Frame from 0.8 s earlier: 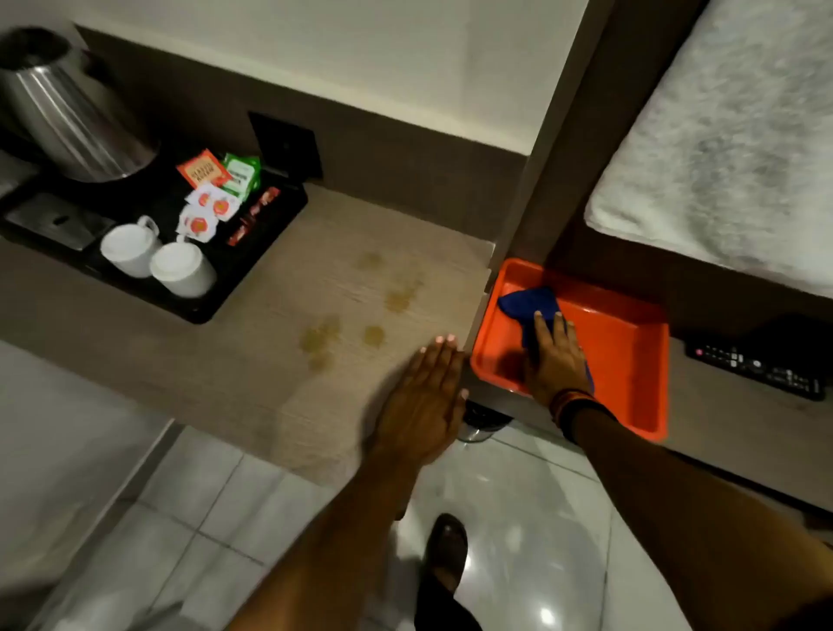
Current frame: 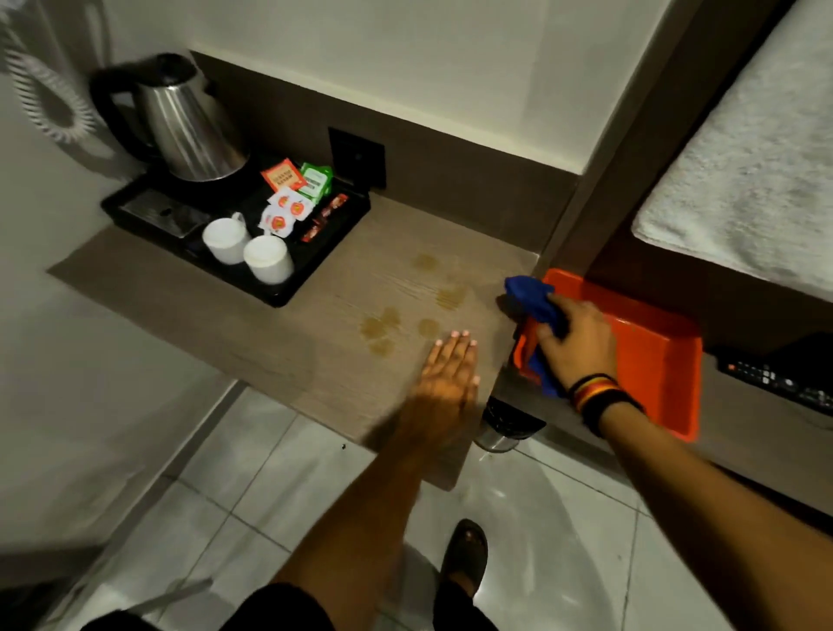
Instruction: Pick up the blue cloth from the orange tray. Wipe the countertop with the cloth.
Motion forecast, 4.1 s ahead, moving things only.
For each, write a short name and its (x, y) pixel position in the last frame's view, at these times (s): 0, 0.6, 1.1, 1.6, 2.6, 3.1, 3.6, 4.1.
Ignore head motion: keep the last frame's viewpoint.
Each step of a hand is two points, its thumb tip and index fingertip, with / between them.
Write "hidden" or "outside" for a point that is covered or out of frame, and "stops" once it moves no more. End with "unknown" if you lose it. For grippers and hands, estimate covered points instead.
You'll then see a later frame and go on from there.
blue cloth: (538, 323) (466, 346) (458, 345) (445, 332) (411, 340) (421, 356) (417, 384) (408, 383)
left hand: (475, 380)/(474, 347) (329, 342)/(315, 309) stops
right hand: (545, 330)/(552, 298) (457, 330)/(467, 305) (444, 338)/(443, 310) (439, 315)/(437, 293) (395, 328)/(414, 307) (407, 349)/(389, 330) (404, 378)/(387, 355) (391, 380)/(376, 356)

